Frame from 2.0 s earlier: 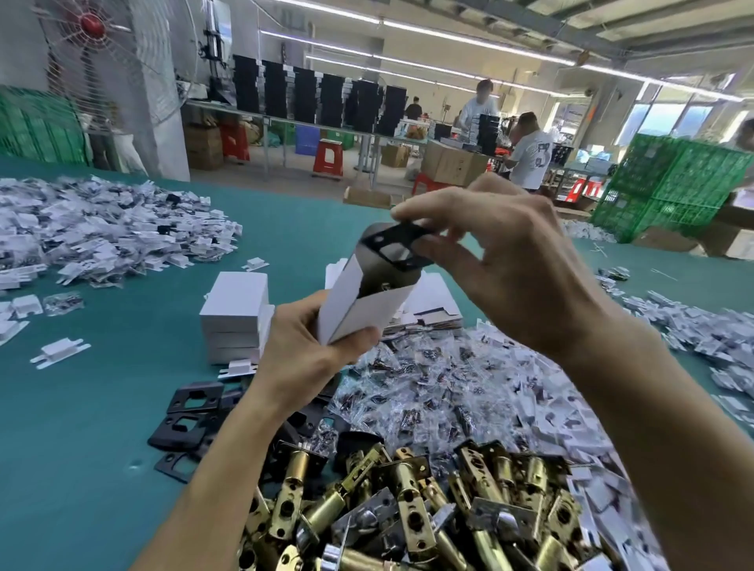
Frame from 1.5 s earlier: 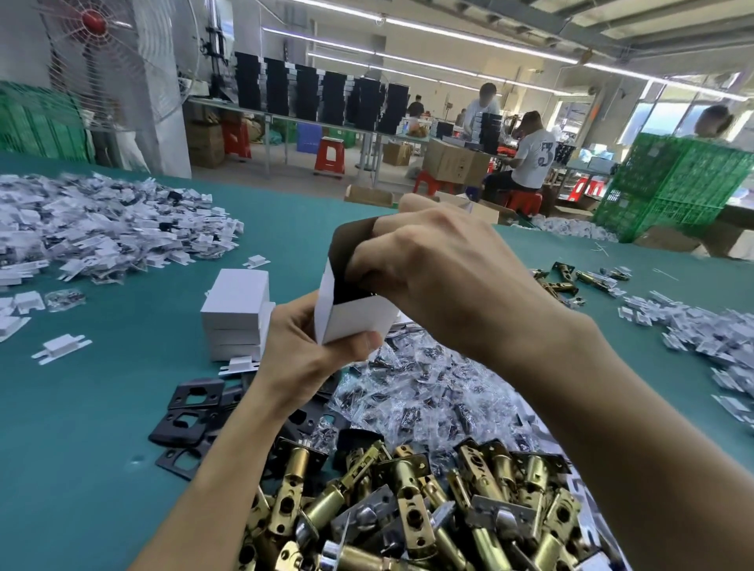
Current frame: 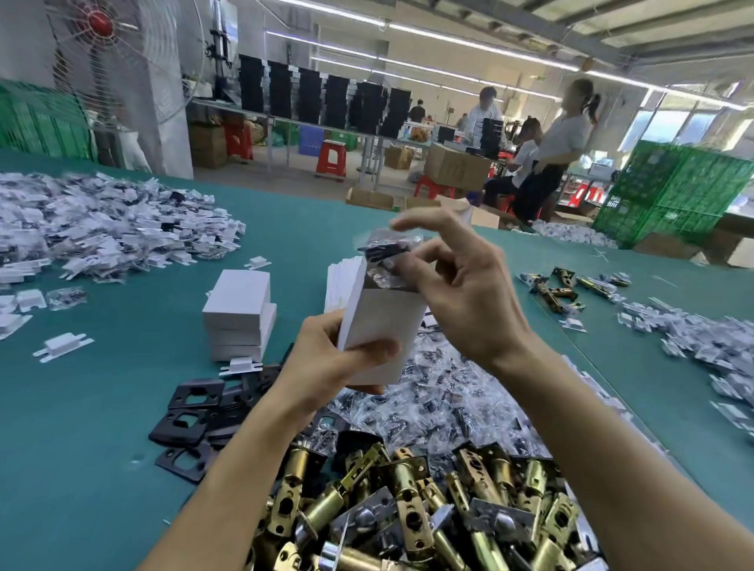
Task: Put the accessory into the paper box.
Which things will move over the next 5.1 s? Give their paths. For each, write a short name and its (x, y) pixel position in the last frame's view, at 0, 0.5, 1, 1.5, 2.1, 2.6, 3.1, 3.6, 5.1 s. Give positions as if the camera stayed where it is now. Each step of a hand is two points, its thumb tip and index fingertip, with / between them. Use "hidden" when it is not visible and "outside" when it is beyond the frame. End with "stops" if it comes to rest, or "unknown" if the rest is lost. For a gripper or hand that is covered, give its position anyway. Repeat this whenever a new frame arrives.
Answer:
white paper box: (382, 318) (387, 319) (385, 324) (397, 327) (418, 353) (409, 399) (410, 403) stops
clear bag of screws: (386, 251) (390, 275) hidden hidden hidden hidden hidden hidden hidden
left hand: (400, 350)/(395, 326) (400, 351)/(401, 322) (396, 352)/(398, 329) (405, 353)/(408, 326) (429, 368)/(431, 336) (425, 378)/(409, 360) (418, 378)/(409, 369) (423, 364)/(402, 354) (410, 366)/(399, 356)
right hand: (396, 264)/(390, 235) (415, 280)/(411, 273) (395, 295)/(394, 305) (395, 326)/(389, 307) (437, 334)/(431, 298) (425, 377)/(409, 360) (443, 345)/(437, 325) (436, 369)/(421, 358) (438, 369)/(438, 367)

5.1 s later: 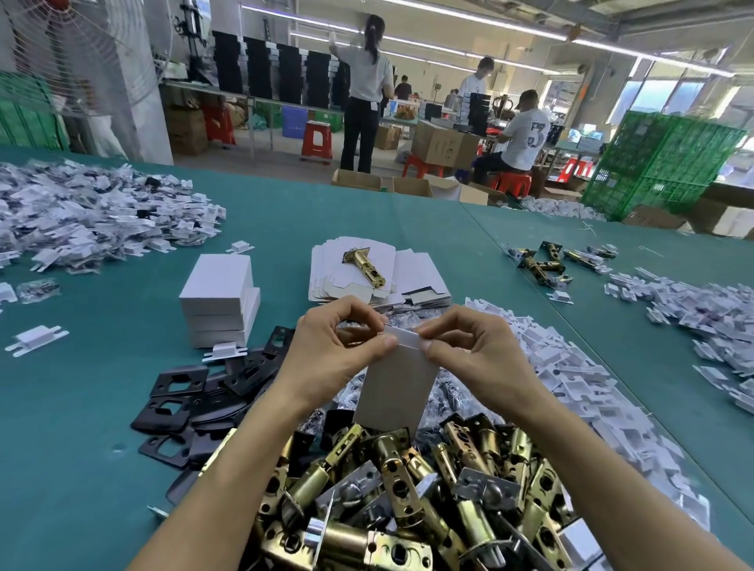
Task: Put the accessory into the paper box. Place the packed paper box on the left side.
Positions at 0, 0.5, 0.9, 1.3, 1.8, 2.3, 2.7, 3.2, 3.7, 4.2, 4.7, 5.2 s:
white paper box: (397, 381) (393, 383) (402, 380) (397, 383) (392, 383) (394, 383) (369, 309) (227, 239) (230, 260) (222, 262) stops
white paper box: (351, 270) (351, 270) (351, 270) (351, 270) (351, 270) (351, 270) (351, 270) (351, 270) (351, 270) (351, 270) (357, 262) (362, 252)
brass latch cylinder: (365, 266) (365, 266) (365, 266) (365, 266) (365, 266) (365, 266) (365, 266) (365, 266) (357, 265) (365, 257) (406, 257) (396, 253)
left hand: (393, 342)/(381, 333) (396, 363)/(374, 333) (433, 382)/(381, 334) (400, 362)/(381, 335) (404, 361)/(387, 325) (395, 345)/(389, 323) (348, 283)/(335, 276) (213, 252)/(198, 247) (241, 266)/(207, 247) (256, 288)/(212, 258) (370, 310)/(367, 286) (324, 268)/(338, 260)
right hand: (422, 344)/(421, 341) (416, 339)/(418, 339) (403, 333)/(423, 341) (404, 331)/(409, 332) (400, 340)/(393, 340) (422, 362)/(415, 337) (407, 312)/(409, 302) (348, 296)/(344, 287) (371, 291)/(362, 271) (390, 278)/(370, 268) (426, 276)/(408, 266) (411, 272)/(395, 262)

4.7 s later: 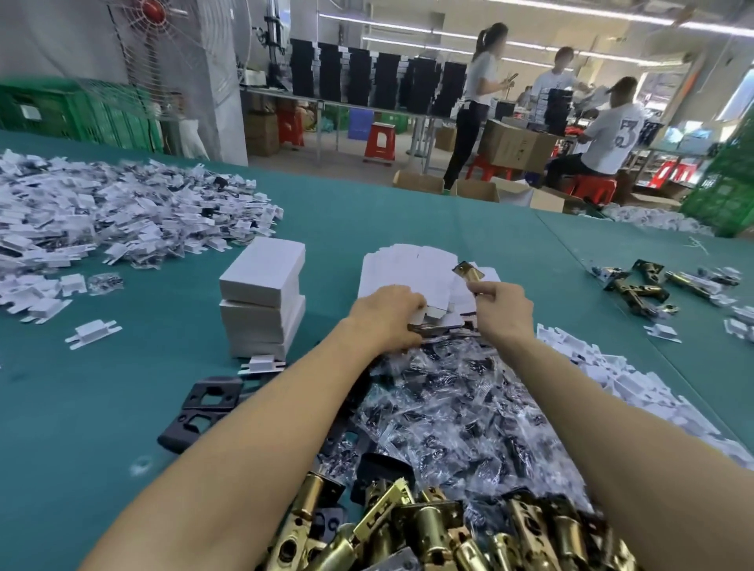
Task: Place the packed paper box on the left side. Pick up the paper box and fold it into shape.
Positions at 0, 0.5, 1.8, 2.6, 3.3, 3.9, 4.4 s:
white paper box: (411, 279) (417, 270) (418, 349) (390, 373) (405, 403) (465, 431) (459, 412)
brass latch cylinder: (471, 276) (458, 270) hidden hidden (414, 307) stops
left hand: (422, 331)/(421, 303) (374, 281)/(390, 272) (460, 398)/(406, 268) (405, 349)/(455, 341) (406, 323)/(476, 367) (501, 396)/(460, 314) (466, 341)/(462, 306)
right hand: (492, 297)/(470, 283) (474, 291)/(456, 277) (425, 345)/(424, 293) (440, 335)/(438, 298) (466, 345)/(448, 315) (488, 323)/(463, 348) (499, 321)/(455, 309)

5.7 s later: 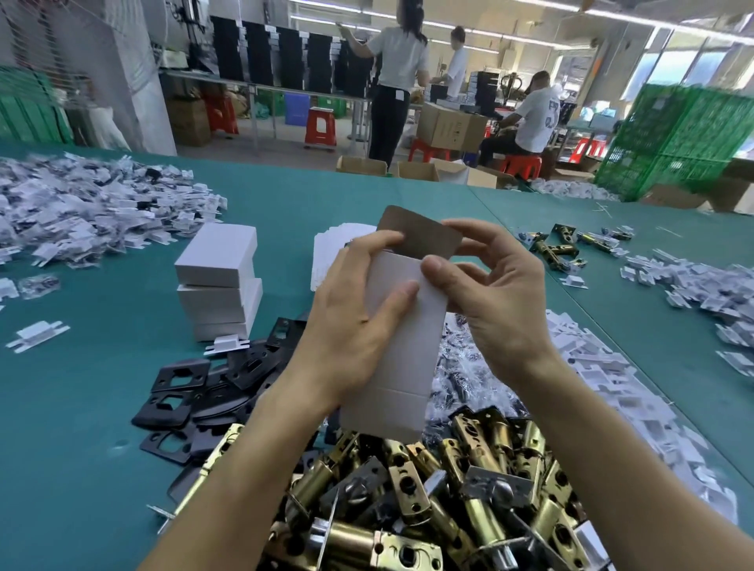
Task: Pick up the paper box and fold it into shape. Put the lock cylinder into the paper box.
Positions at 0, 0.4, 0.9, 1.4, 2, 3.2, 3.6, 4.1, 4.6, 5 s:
white paper box: (398, 327) (397, 287) (392, 290) (387, 286) (381, 295) (308, 267) (320, 271) (373, 288) (388, 299) (380, 291)
brass latch cylinder: (405, 477) (405, 477) (405, 477) (405, 477) (405, 477) (405, 477) (395, 483) (462, 243) (417, 229) (392, 215)
left hand: (418, 281)/(401, 235) (427, 330)/(381, 247) (422, 329)/(384, 232) (416, 322)/(372, 226) (418, 314)/(375, 253) (326, 260)/(321, 252) (336, 269)/(326, 256) (387, 334)/(376, 287) (404, 346)/(392, 302) (404, 339)/(390, 289)
right hand: (422, 263)/(441, 225) (418, 250)/(429, 253) (404, 275)/(405, 253) (403, 263)/(397, 258) (397, 300)/(390, 268) (417, 453)/(377, 446) (397, 506)/(363, 470) (497, 231)/(484, 218) (427, 196)/(413, 173) (396, 169)/(385, 148)

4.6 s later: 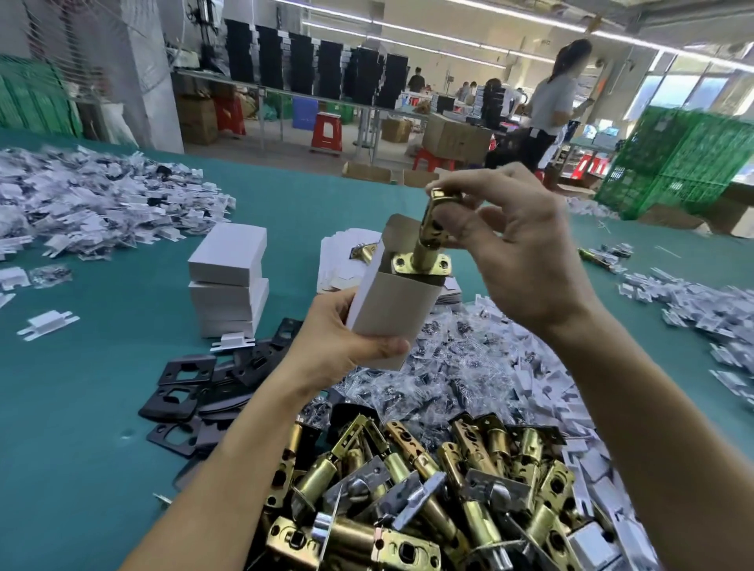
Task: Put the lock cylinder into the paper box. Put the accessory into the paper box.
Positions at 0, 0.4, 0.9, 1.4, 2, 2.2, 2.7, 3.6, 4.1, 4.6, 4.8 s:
white paper box: (396, 304) (389, 295) (395, 290) (389, 287) (390, 270) (432, 293) (357, 253) (404, 288) (393, 286) (411, 296) (399, 288)
brass latch cylinder: (429, 238) (406, 224) (435, 217) (396, 235) hidden hidden hidden (412, 282) hidden hidden hidden
white plastic insert: hidden hidden hidden hidden hidden hidden (524, 378) (462, 233) (414, 252) hidden hidden
left hand: (409, 350)/(400, 307) (410, 343)/(398, 295) (412, 335)/(399, 289) (411, 335)/(396, 285) (400, 313)/(376, 267) (412, 327)/(396, 285) (402, 306)/(389, 276) (422, 337)/(416, 310) (417, 327)/(411, 299) (420, 338)/(413, 315) (414, 334)/(401, 308)
right hand: (440, 207)/(427, 185) (413, 181)/(403, 160) (464, 172)/(457, 164) (392, 208)/(387, 188) (459, 237)/(443, 220) (494, 292)/(484, 252) (519, 385)/(516, 365) (460, 242)/(466, 194) (416, 257)/(405, 240) (424, 319)/(413, 292) (438, 265)/(445, 260)

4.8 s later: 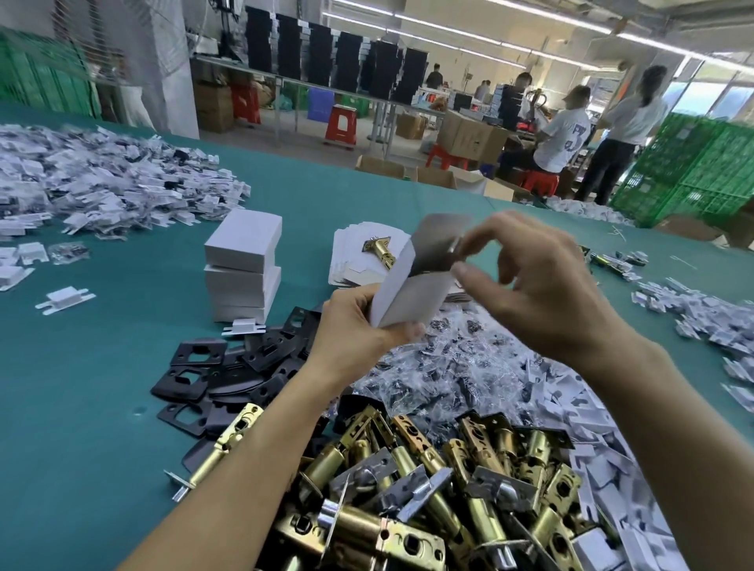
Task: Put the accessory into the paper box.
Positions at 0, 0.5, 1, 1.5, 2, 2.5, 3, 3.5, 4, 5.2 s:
white paper box: (415, 283) (323, 208) (337, 215) (341, 222) (363, 263) (380, 272) (383, 266) (389, 282) (356, 256) (371, 261)
brass latch cylinder: hidden hidden hidden (329, 227) (365, 259) hidden hidden hidden hidden hidden
black strike plate: hidden hidden (320, 345) (390, 321) (447, 220) (397, 232) (389, 228) hidden hidden hidden
left hand: (427, 329)/(416, 303) (350, 256)/(324, 235) (357, 262)/(337, 243) (359, 261)/(342, 243) (370, 304)/(362, 273) (396, 308)/(388, 277) (397, 307)/(386, 273) (402, 322)/(388, 282) (375, 297)/(353, 268) (387, 294)/(379, 274)
right hand: (458, 261)/(465, 256) (330, 337)/(309, 318) (321, 333)/(322, 324) (400, 319)/(398, 296) (441, 213)/(436, 192) (417, 232)/(408, 203) (408, 221)/(404, 206) (400, 225)/(386, 216) (432, 313)/(424, 307) (396, 378)/(398, 365)

